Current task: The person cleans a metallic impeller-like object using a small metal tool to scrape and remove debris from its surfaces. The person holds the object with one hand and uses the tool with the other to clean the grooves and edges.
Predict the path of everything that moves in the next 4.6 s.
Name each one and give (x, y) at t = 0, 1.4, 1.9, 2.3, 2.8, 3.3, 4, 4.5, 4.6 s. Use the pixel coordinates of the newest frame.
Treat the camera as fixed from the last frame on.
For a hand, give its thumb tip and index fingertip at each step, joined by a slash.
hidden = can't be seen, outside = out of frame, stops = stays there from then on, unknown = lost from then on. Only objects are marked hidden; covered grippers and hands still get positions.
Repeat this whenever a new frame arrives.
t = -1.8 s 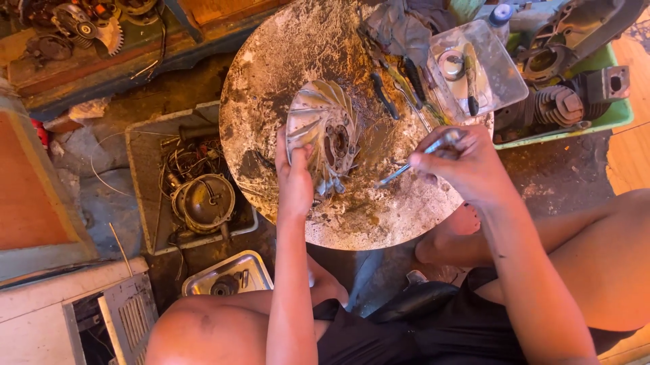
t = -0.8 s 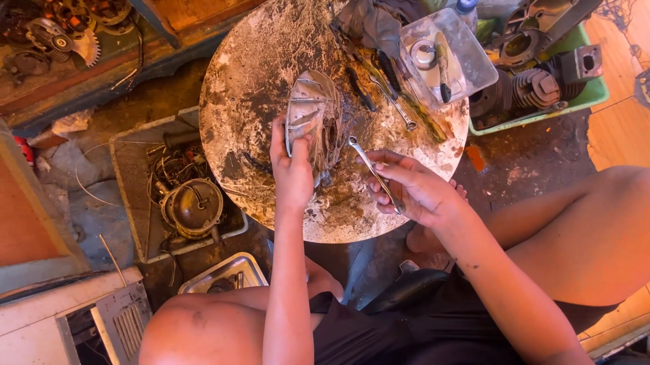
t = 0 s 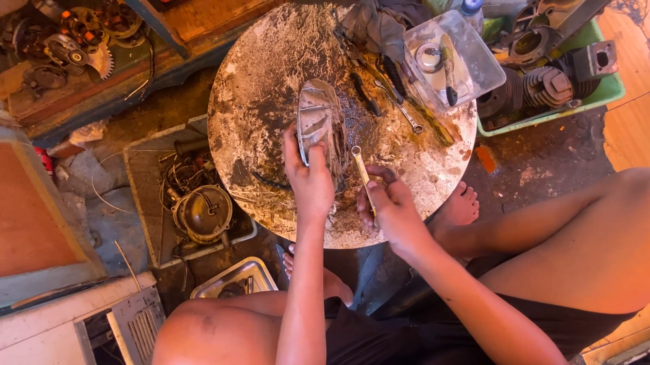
finned metal impeller: (321, 130) (332, 127) (340, 127) (322, 125) (318, 137) (322, 136) (339, 128) (307, 131) (309, 128)
small silver wrench: (367, 185) (361, 165) (364, 166) (360, 174) (367, 171) (361, 159) (364, 171) (340, 171) (344, 170)
left hand: (319, 145)/(307, 121) (339, 152)/(319, 126) (345, 148)/(328, 124) (322, 147)/(308, 125) (302, 146)/(302, 123) (321, 147)/(310, 124) (335, 144)/(325, 120) (292, 145)/(290, 118) (292, 149)/(291, 120)
right hand: (369, 188)/(360, 171) (372, 173)/(365, 168) (367, 178)/(363, 175) (368, 191)/(359, 189) (375, 194)/(363, 180) (376, 163)/(366, 167) (369, 182)/(362, 176) (352, 190)/(337, 173) (354, 187)/(345, 183)

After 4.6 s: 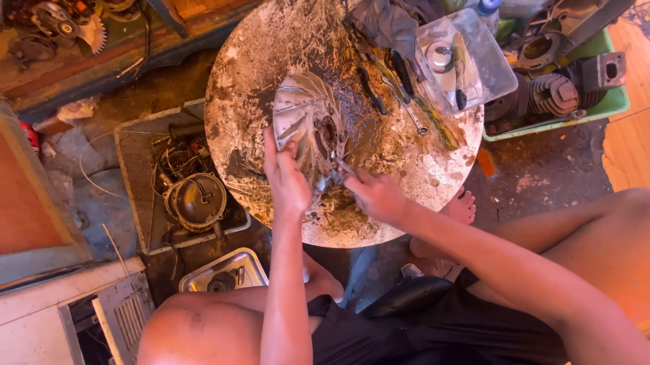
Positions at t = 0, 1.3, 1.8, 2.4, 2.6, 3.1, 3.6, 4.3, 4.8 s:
finned metal impeller: (310, 126) (308, 128) (316, 124) (301, 136) (299, 138) (310, 127) (308, 128) (321, 121) (324, 120)
small silver wrench: (343, 167) (350, 164) (345, 168) (338, 165) (351, 174) (349, 159) (345, 164) (366, 168) (362, 158)
left hand: (292, 147)/(291, 115) (304, 133)/(277, 105) (309, 137)/(288, 103) (282, 144)/(270, 120) (280, 140)/(268, 112) (312, 137)/(280, 113) (312, 137)/(286, 128) (330, 139)/(300, 121) (335, 139)/(294, 110)
right hand: (352, 186)/(343, 182) (365, 178)/(357, 188) (349, 187)/(345, 183) (354, 190)/(339, 160) (361, 201)/(345, 172) (365, 167)/(360, 173) (337, 176)/(339, 197) (380, 184)/(378, 206) (379, 173)/(365, 182)

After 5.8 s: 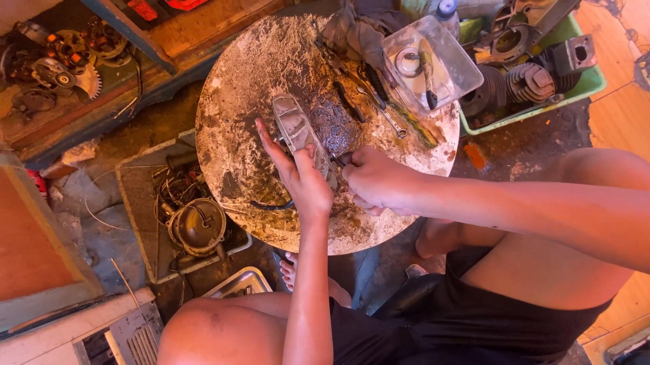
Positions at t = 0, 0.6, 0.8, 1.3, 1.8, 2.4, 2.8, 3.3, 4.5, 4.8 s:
finned metal impeller: (302, 140) (292, 145) (285, 146) (287, 144) (290, 144) (296, 136) (302, 130) (300, 132) (304, 139) (295, 130)
small silver wrench: (341, 162) (333, 175) (321, 169) (347, 168) (332, 154) (330, 160) (329, 164) (328, 168) (321, 128) (316, 125)
left hand: (305, 149)/(255, 122) (291, 144)/(237, 132) (279, 144)/(236, 123) (283, 150)/(255, 126) (293, 144)/(255, 118) (302, 141)/(261, 116) (307, 138)/(271, 106) (299, 139)/(272, 107) (309, 147)/(272, 122) (306, 135)/(267, 115)
right hand: (348, 170)/(344, 172) (336, 189)/(331, 180) (339, 203)/(328, 172) (362, 198)/(351, 197) (340, 163)/(348, 172) (329, 166)/(330, 177) (333, 173)/(337, 178) (344, 213)/(332, 169) (334, 136)/(330, 131) (313, 157)/(310, 157)

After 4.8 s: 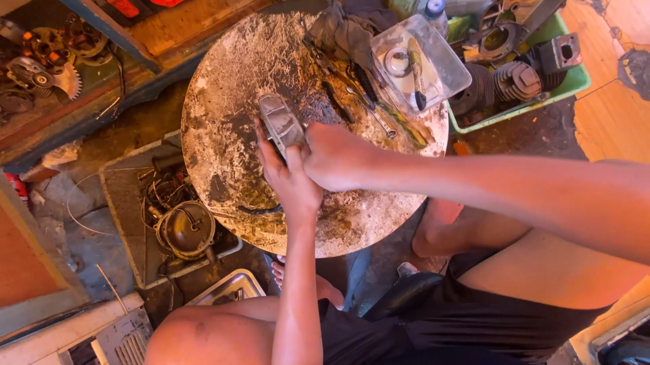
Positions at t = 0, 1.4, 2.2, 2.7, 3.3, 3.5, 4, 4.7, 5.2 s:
finned metal impeller: (284, 134) (292, 136) (295, 136) (276, 155) (279, 155) (279, 155) (277, 155) (273, 156) (269, 161)
small silver wrench: (306, 129) (316, 140) (298, 144) (289, 147) (293, 148) (293, 149) (289, 153) (297, 166) (300, 166)
black-handled pliers: (336, 96) (336, 96) (336, 96) (336, 96) (336, 92) (336, 89) (341, 155) (313, 195) (321, 167)
left hand: (295, 140)/(255, 118) (303, 152)/(264, 124) (345, 129)/(275, 116) (289, 170)/(246, 144) (290, 177)/(247, 146) (295, 168)/(249, 135) (292, 170)/(247, 137) (294, 174)/(247, 138) (281, 197)/(236, 164)
right hand: (302, 162)/(299, 162) (314, 158)/(321, 170) (301, 152)/(296, 164) (331, 100)/(341, 102) (335, 115)/(344, 95) (334, 106)/(343, 89) (344, 189)/(340, 199) (313, 214)/(313, 224) (321, 207)/(324, 190)

